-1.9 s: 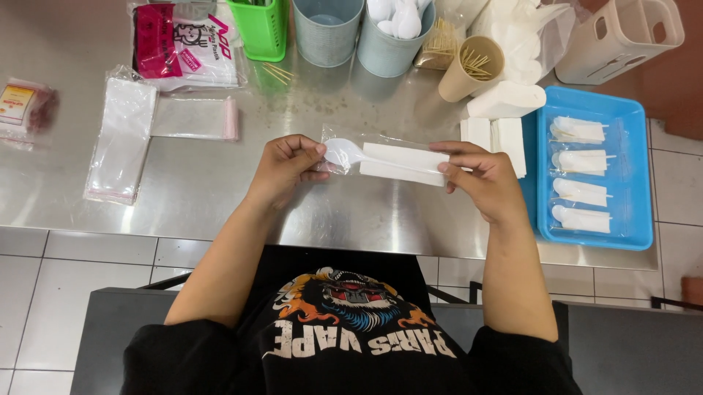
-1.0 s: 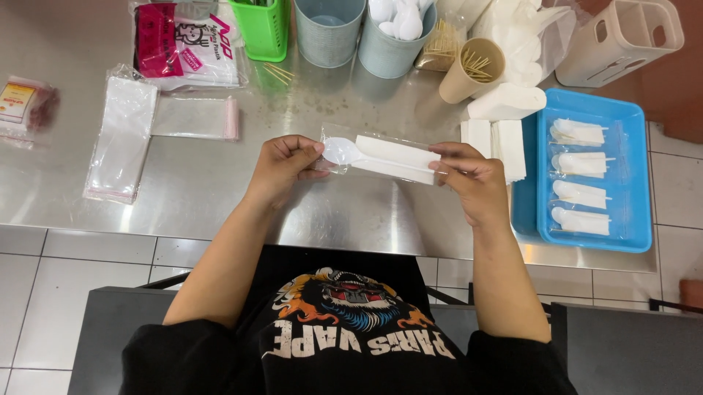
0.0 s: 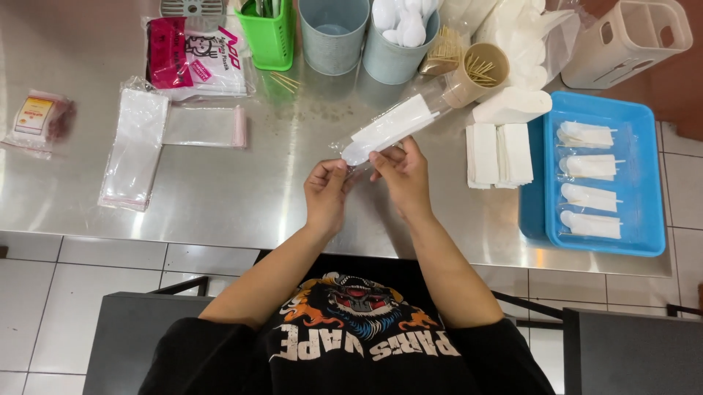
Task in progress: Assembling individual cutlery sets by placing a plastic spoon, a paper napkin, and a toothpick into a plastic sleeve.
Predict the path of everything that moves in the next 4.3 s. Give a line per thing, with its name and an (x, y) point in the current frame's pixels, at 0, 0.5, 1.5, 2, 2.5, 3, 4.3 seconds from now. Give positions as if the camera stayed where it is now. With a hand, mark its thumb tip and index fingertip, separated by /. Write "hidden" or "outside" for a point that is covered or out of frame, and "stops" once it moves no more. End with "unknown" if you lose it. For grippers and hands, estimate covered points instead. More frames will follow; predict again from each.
clear sleeve with spoon and napkin: (393, 125) (388, 127) (379, 143) (363, 156) stops
left hand: (341, 161)/(347, 164) (354, 157)/(355, 152) (370, 180)/(373, 168) (351, 192)/(348, 170) (346, 189)/(340, 169) (328, 196)/(320, 166) (326, 192)/(320, 167)
right hand: (373, 156)/(385, 132) (376, 162)/(383, 144) (371, 185)/(379, 160) (369, 189)/(375, 172) (375, 191)/(389, 176) (389, 202)/(392, 190) (495, 55)/(490, 62)

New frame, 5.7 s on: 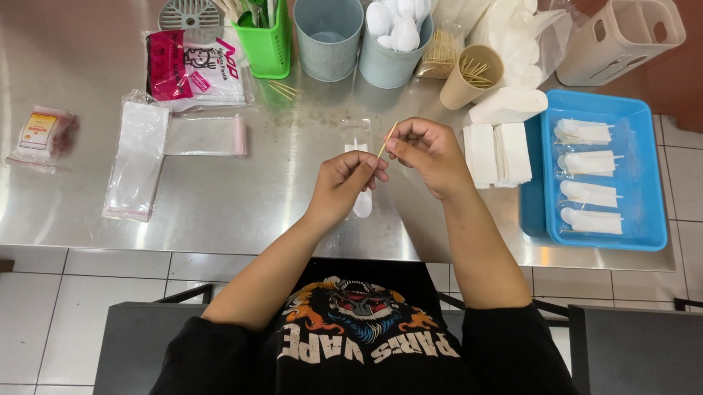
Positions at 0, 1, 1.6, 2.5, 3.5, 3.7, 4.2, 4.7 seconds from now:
clear sleeve with spoon and napkin: (357, 159) (357, 159) (357, 159) (383, 166) (376, 173) (376, 172) (378, 163) (379, 156)
wooden toothpick: (387, 140) (427, 149) (428, 154) (453, 144) (409, 156) (407, 156) (416, 145) hidden
left hand: (372, 160)/(386, 166) (365, 199)/(333, 177) (365, 197)/(332, 173) (367, 210)/(354, 196) (359, 199)/(347, 186) (358, 199)/(347, 186) (362, 197)/(347, 185) (368, 200)/(364, 184)
right hand: (388, 142)/(387, 140) (429, 144)/(427, 146) (430, 149)/(429, 150) (451, 142)/(458, 140) (406, 163)/(400, 165) (408, 160)/(402, 163) (406, 157)/(400, 146) (402, 138)/(396, 134)

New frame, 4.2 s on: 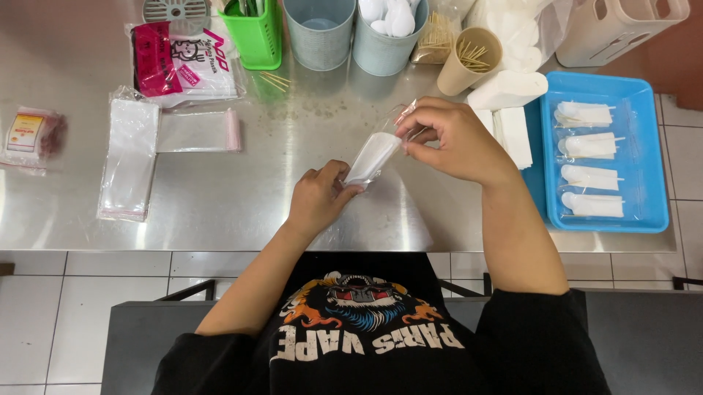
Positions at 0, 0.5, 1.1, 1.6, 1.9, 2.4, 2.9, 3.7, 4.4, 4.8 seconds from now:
clear sleeve with spoon and napkin: (376, 155) (377, 148) (375, 146) (350, 126) (356, 122) (366, 125) (364, 121) (487, 133) (607, 169) (601, 172)
wooden toothpick: (415, 135) hidden hidden hidden (374, 153) (382, 153) (419, 165) (470, 180) hidden hidden
left hand: (361, 190)/(345, 177) (367, 192)/(363, 176) (381, 178)/(378, 163) (372, 158)/(362, 145) (372, 156)/(362, 140) (374, 159)/(368, 142) (372, 154)/(366, 136) (456, 168)/(457, 154) (563, 162)/(573, 162) (561, 169)/(567, 168)
right hand: (405, 147)/(399, 137) (400, 127)/(394, 124) (392, 119)/(386, 90) (366, 183)/(376, 140) (373, 171)/(382, 144) (378, 168)/(381, 149) (377, 164)/(383, 139) (472, 168)/(503, 150) (586, 174)/(603, 173) (576, 178)/(591, 177)

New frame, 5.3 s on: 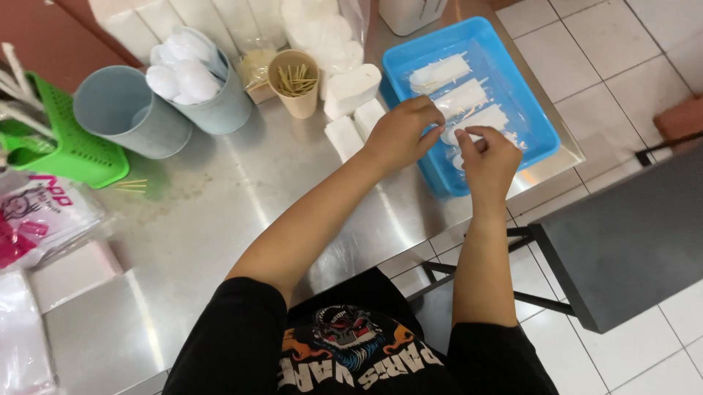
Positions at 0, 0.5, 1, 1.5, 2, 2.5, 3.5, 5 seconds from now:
clear plastic sleeve: hidden hidden hidden hidden hidden hidden (108, 254) (167, 198)
left hand: (437, 130)/(439, 127) (235, 238)/(227, 222) (220, 279)/(186, 254) (221, 276)/(187, 251) (216, 279)/(183, 256) (105, 285)/(51, 284) (96, 277)/(49, 277) (85, 280)/(46, 279)
right hand: (462, 133)/(467, 131) (307, 213)/(305, 196) (292, 238)/(291, 206) (292, 237)/(291, 205) (290, 235)/(290, 206) (154, 237)/(139, 230) (86, 249)/(93, 250) (133, 150)/(141, 159)

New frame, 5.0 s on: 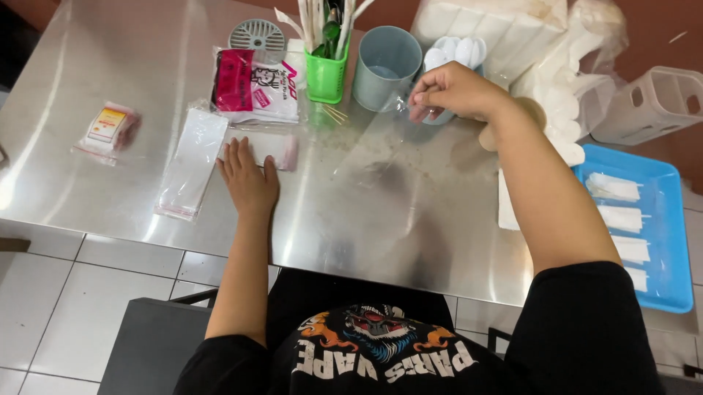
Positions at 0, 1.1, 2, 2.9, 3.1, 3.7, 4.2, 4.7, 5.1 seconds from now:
clear plastic sleeve: (376, 143) (402, 204) (408, 196) stops
white plastic spoon: hidden hidden hidden hidden hidden (474, 71) (481, 61) (491, 56) (537, 87)
left hand: (266, 159)/(244, 140) (396, 228)/(403, 193) (399, 237)/(403, 180) (393, 237)/(399, 176) stops
right hand: (417, 99)/(412, 108) (412, 225)/(412, 203) (413, 242)/(420, 183) (483, 83)/(477, 88) (473, 84)/(469, 83) (474, 81)/(469, 81) (480, 70)/(480, 75) (494, 59)/(497, 58) (549, 58)/(553, 56)

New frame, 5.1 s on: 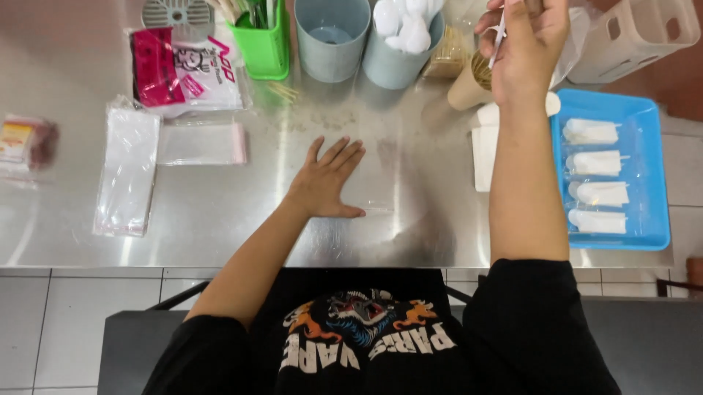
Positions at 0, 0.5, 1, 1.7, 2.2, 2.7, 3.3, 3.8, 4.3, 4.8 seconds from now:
clear plastic sleeve: (377, 167) (377, 167) (377, 167) (377, 167) (377, 167) (373, 170) (368, 171) (440, 145) (446, 154) (417, 190)
white plastic spoon: (501, 31) (411, 198) (389, 240) (382, 229) (381, 222) (379, 216) (416, 188) (460, 129) (450, 135) (447, 142)
left hand: (364, 215)/(362, 149) (365, 213)/(363, 147) (367, 213)/(364, 147) (366, 214)/(363, 147) (365, 214)/(363, 146) (368, 197)/(375, 158) (400, 193)/(406, 175) (425, 151)/(440, 144) (437, 149)/(451, 140) (433, 135)/(445, 138)
right hand: outside (419, 208)/(415, 211) (391, 239)/(391, 247) (383, 230)/(382, 240) (383, 224)/(382, 232) (379, 223)/(378, 229) (440, 192)/(435, 190) (482, 95)/(492, 79) (464, 100)/(479, 80) (457, 105)/(473, 83)

